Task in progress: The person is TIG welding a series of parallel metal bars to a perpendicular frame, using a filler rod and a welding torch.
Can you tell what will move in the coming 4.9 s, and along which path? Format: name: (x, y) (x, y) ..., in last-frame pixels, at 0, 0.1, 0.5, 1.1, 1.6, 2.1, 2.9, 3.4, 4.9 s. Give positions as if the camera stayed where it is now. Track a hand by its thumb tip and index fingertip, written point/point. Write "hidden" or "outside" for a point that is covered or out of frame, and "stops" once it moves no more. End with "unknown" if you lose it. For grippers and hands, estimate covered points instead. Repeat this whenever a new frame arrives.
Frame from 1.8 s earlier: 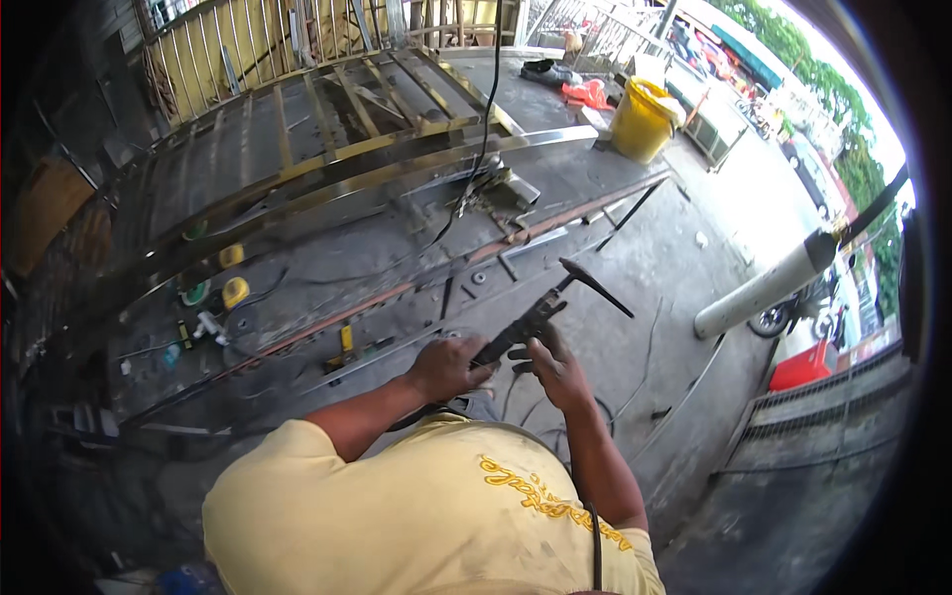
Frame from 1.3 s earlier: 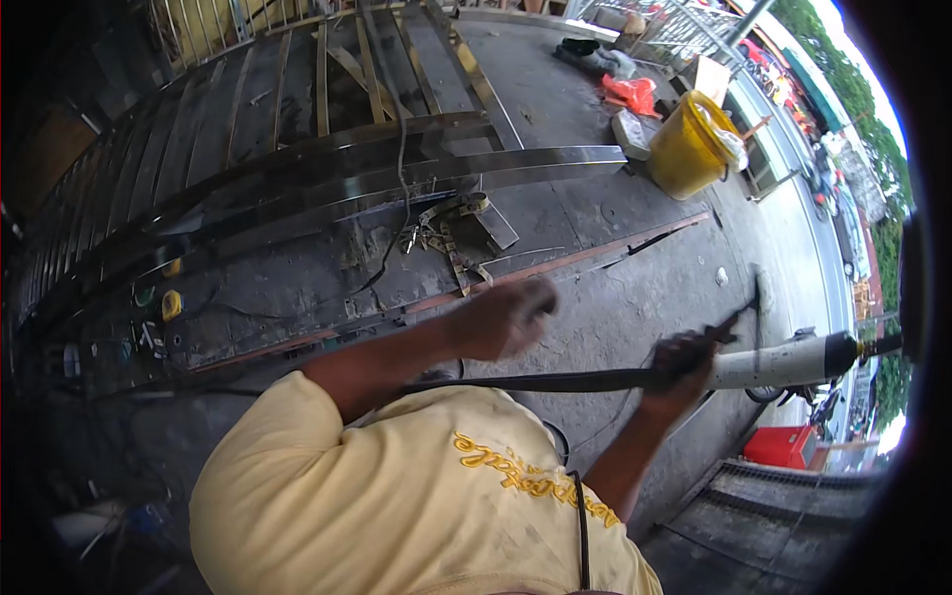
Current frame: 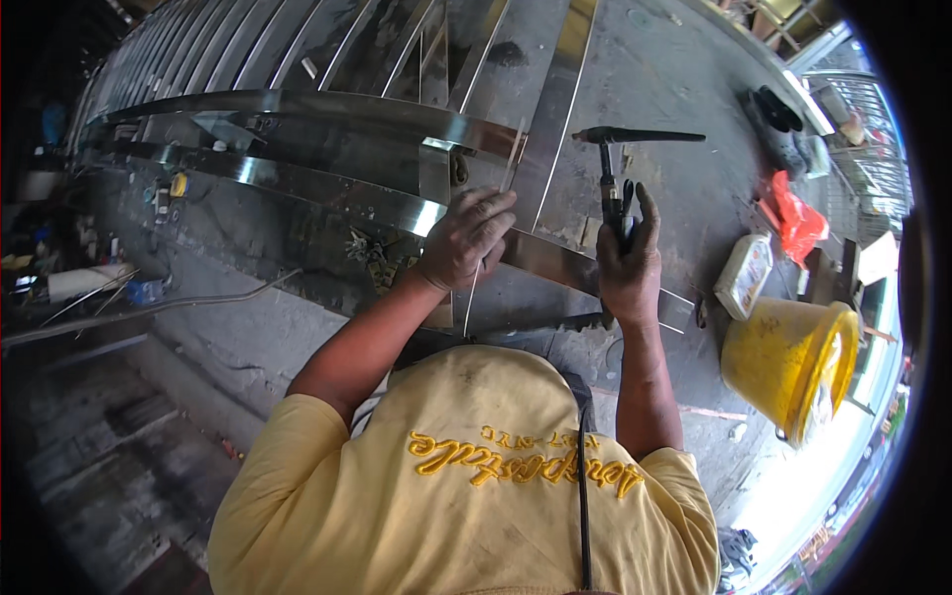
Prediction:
black TIG welding torch: (610, 196) (612, 200) (629, 208) (623, 200) (568, 184) (558, 173) (552, 173) (553, 173) (646, 217)
thin metal filler rod: (488, 235) (478, 217) (461, 172) (499, 233) (495, 245) (498, 243) (499, 241) (499, 241) (436, 190)
left hand: (497, 232)/(517, 216) (489, 221)/(507, 204) (483, 169)/(508, 140) (501, 235)/(534, 216) (507, 249)/(527, 229) (509, 250)/(525, 231) (513, 249)/(524, 234) (510, 250)/(524, 232) (448, 173)/(460, 156)
right hand: (610, 230)/(643, 186) (608, 231)/(643, 193) (622, 241)/(664, 216) (612, 237)/(657, 204) (561, 220)/(592, 178) (554, 206)/(576, 164) (550, 204)/(564, 163) (549, 204)/(565, 161) (597, 126)/(578, 144)

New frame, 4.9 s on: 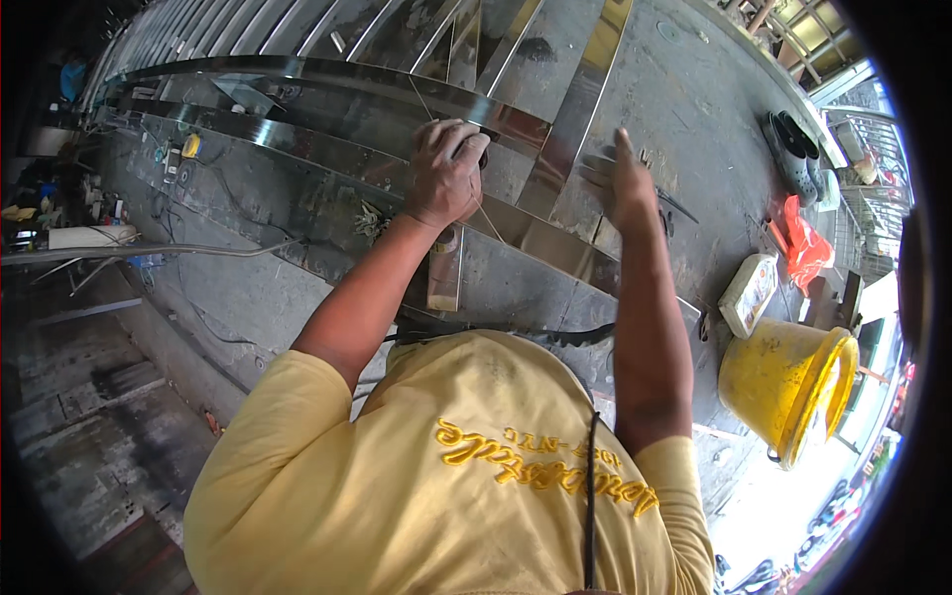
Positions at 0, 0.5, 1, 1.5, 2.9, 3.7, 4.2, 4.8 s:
black TIG welding torch: (663, 220) (663, 220) (663, 220) (663, 220) (663, 220) (659, 235) (665, 193) (591, 178)
thin metal filler rod: (458, 168) (464, 166) (469, 160) (444, 149) (455, 158) (475, 188) (513, 226) (522, 227)
left hand: (473, 153)/(486, 137) (482, 157)/(492, 141) (492, 158)/(499, 143) (472, 159)/(484, 144) (479, 158)/(486, 142) (493, 165)/(501, 140) (522, 230)/(541, 212) (531, 240)/(546, 211)
right hand: (624, 130)/(602, 146) (592, 111)/(564, 121) (583, 118)/(563, 124) (551, 123)/(543, 130) (555, 121)/(543, 125) (667, 197)/(680, 205) (644, 198)/(675, 180) (573, 195)/(596, 159)

